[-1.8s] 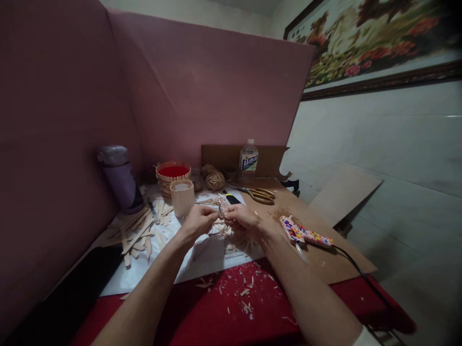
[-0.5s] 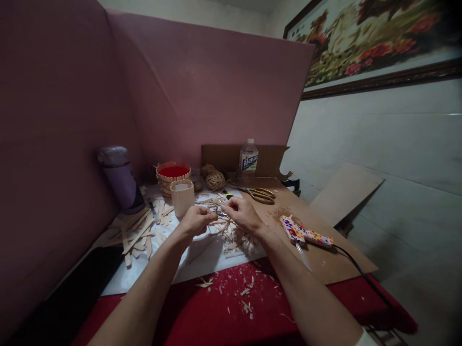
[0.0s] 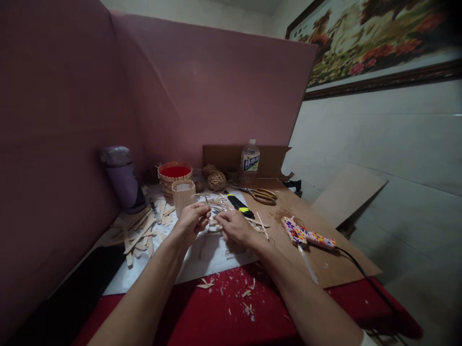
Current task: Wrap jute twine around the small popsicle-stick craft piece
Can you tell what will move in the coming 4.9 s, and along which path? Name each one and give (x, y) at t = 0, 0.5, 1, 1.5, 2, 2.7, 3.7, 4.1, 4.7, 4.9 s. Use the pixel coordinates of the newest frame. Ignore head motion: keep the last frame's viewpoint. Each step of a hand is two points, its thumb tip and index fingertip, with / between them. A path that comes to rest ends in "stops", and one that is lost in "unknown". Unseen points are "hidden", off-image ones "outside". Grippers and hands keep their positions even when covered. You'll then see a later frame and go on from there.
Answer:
jute twine strand: (212, 212) (219, 209) (221, 211) (222, 210) (222, 208) (213, 214) (217, 215) stops
left hand: (213, 207)/(208, 210) (221, 211)/(216, 218) (222, 214)/(218, 220) (221, 212)/(218, 215) (221, 206)/(217, 217) (212, 199)/(211, 210) (221, 207)/(214, 220) (220, 208)/(212, 219) (222, 208)/(218, 218) (223, 213)/(219, 220)
right hand: (218, 217)/(222, 229) (220, 208)/(219, 218) (222, 217)/(226, 222) (224, 213)/(229, 218) (225, 210)/(228, 213) (219, 225)/(223, 230) (222, 223)/(224, 228) (221, 226)/(222, 230) (221, 222)/(229, 226) (220, 223)/(226, 228)

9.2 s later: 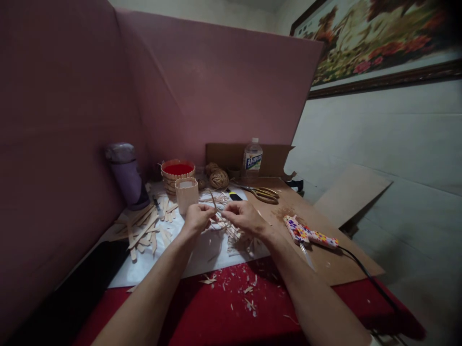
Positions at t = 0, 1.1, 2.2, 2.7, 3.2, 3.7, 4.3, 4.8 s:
jute twine strand: (218, 210) (224, 209) (225, 210) (228, 210) (224, 206) (225, 210) stops
left hand: (221, 209)/(216, 214) (229, 209)/(224, 216) (230, 213)/(226, 218) (232, 218)/(233, 221) (226, 206)/(225, 210) (228, 214)/(228, 221) (225, 211)/(222, 215) (225, 212)/(219, 217)
right hand: (224, 213)/(225, 220) (225, 212)/(229, 220) (227, 213)/(229, 221) (230, 207)/(232, 212) (227, 209)/(230, 214) (227, 216)/(233, 219) (227, 213)/(228, 219) (228, 209)/(232, 215)

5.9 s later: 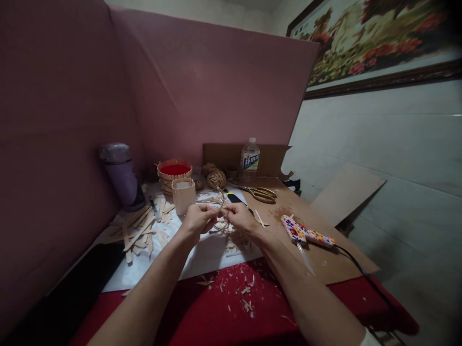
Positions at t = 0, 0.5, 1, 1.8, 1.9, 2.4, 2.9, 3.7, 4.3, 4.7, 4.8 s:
jute twine strand: (221, 209) (222, 210) (224, 210) (231, 211) (232, 212) (217, 209) (212, 213) (220, 213) (222, 212) (220, 212) (217, 213)
left hand: (223, 210)/(218, 217) (224, 210)/(221, 218) (225, 211)/(221, 217) (233, 234)/(232, 241) (233, 226)/(227, 237) (221, 202)/(217, 214) (211, 201)/(205, 212) (222, 205)/(215, 217) (225, 208)/(218, 220) (222, 205)/(219, 213) (217, 203)/(214, 213)
right hand: (218, 211)/(223, 219) (225, 213)/(230, 219) (226, 215)/(229, 220) (230, 202)/(230, 207) (230, 202)/(231, 207) (222, 217)/(223, 224) (219, 225)/(223, 231) (224, 218)/(229, 222) stops

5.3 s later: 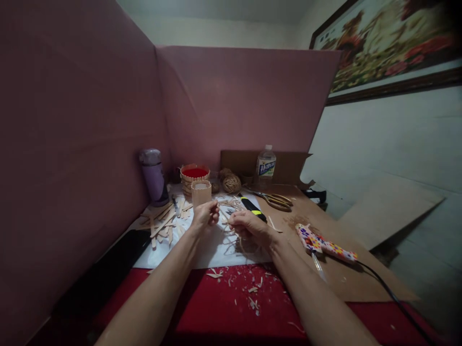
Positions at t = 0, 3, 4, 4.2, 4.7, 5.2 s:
jute twine strand: (223, 213) (239, 210) (238, 210) (239, 209) (235, 208) (232, 211)
left hand: (219, 200)/(218, 207) (128, 250)/(128, 228) unknown
right hand: (232, 223)/(234, 227) (238, 209)/(239, 213) (238, 210)/(239, 214) (238, 209)/(239, 213) (234, 211)/(236, 218) (231, 217)/(232, 224)

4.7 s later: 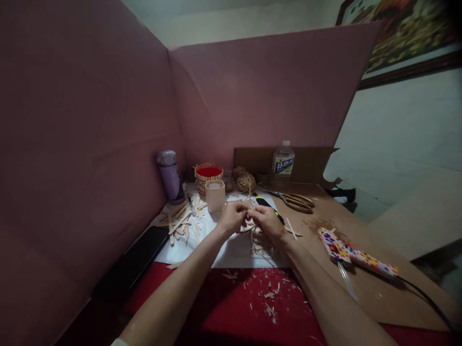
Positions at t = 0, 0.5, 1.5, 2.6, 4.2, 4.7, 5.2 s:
left hand: (249, 212)/(252, 212) (249, 216)/(248, 222) (245, 213)/(245, 218) stops

